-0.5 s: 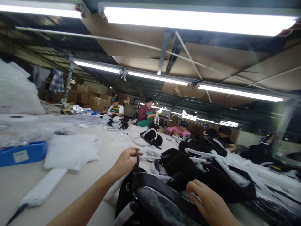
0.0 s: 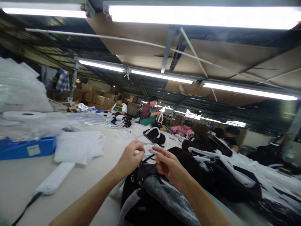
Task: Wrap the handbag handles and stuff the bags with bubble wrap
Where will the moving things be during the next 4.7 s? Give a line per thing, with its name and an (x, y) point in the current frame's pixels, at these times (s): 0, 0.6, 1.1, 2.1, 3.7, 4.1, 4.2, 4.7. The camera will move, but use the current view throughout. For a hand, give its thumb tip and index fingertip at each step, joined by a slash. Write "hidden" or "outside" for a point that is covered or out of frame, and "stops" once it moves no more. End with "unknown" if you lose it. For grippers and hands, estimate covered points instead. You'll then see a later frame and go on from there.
black handbag with white-wrapped handles: (158, 200) (156, 197) (163, 201) (166, 212) (164, 194) (177, 196) (172, 205) (166, 213)
left hand: (142, 157)/(146, 159) (139, 187)/(135, 186) (122, 175)/(113, 182) (131, 180)/(123, 187) unknown
right hand: (154, 155)/(152, 150) (157, 156)/(153, 154) (217, 193)/(213, 189) (168, 184)/(158, 165) (168, 149)/(166, 147) (203, 190)/(194, 179) outside outside

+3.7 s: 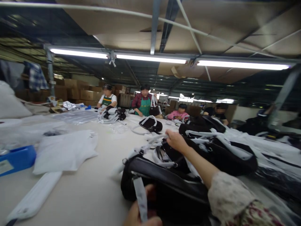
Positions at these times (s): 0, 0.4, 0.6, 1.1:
black handbag with white-wrapped handles: (167, 188) (186, 213) outside outside
right hand: (166, 139)/(164, 137) (238, 222)/(215, 196) unknown

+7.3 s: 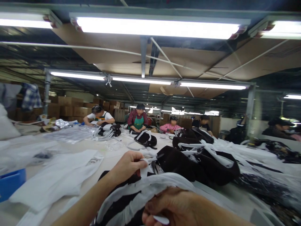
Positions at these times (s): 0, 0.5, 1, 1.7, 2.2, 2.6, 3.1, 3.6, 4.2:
black handbag with white-wrapped handles: (136, 201) (134, 201) (136, 198) (132, 195) (130, 190) (130, 192) (134, 208) (132, 185) (130, 184)
white tie strap: (148, 185) (144, 167) (143, 163) (140, 160) (139, 159) (138, 159) (142, 150) (140, 117) (142, 113)
left hand: (147, 163)/(143, 168) (145, 159)/(142, 163) (138, 159)/(143, 163) (136, 161)/(138, 165) (133, 160)/(138, 163) (134, 158)/(139, 162) (137, 160)/(141, 164) (133, 129)/(131, 131) (139, 117)/(134, 118)

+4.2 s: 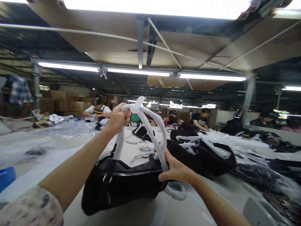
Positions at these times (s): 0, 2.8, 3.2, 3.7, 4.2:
black handbag with white-wrapped handles: (125, 183) (126, 182) (123, 183) (128, 179) (131, 178)
left hand: (134, 109)/(128, 110) (117, 184)/(113, 170) (117, 186)/(112, 186) (126, 181)/(133, 176) (143, 180)/(146, 181)
right hand: (158, 178)/(157, 144) (146, 195)/(144, 191) (131, 181)/(132, 172) (148, 180)/(148, 179) (160, 168)/(163, 166)

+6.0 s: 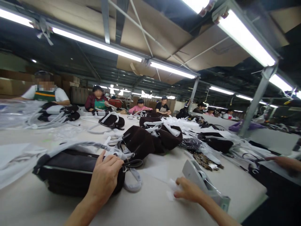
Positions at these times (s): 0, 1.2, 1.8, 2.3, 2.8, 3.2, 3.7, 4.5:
black handbag with white-wrapped handles: (78, 171) hidden (74, 176) (74, 174) (72, 174) (72, 174) (72, 175) (76, 173)
small white protective sleeve: (174, 185) (141, 162) (144, 163) (135, 165) (143, 162) (140, 164) (127, 163) (128, 160)
right hand: (179, 191)/(179, 188) (145, 164)/(145, 167) (149, 164)/(147, 166) (141, 165)/(140, 167) (149, 159)/(149, 163) (144, 161)/(148, 166) (131, 166)/(134, 169) (135, 161)/(135, 166)

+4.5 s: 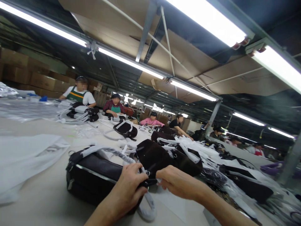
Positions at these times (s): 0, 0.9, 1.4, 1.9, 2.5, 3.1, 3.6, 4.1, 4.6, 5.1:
black handbag with white-wrapped handles: (103, 179) (100, 178) (88, 191) (71, 219) (81, 213) (103, 202) (114, 204) (115, 206) (115, 205) (112, 207)
small white protective sleeve: (159, 181) (158, 190) (115, 219) outside outside (7, 210) outside outside outside outside
left hand: (143, 190)/(150, 181) (143, 184)/(146, 186) outside outside outside (24, 221)/(32, 221) outside/(40, 218) outside outside outside
right hand: (161, 183)/(161, 189) (142, 187)/(136, 173) (124, 209)/(98, 192) outside outside/(27, 192) (44, 225)/(57, 205) outside/(46, 223) outside outside (44, 222)/outside

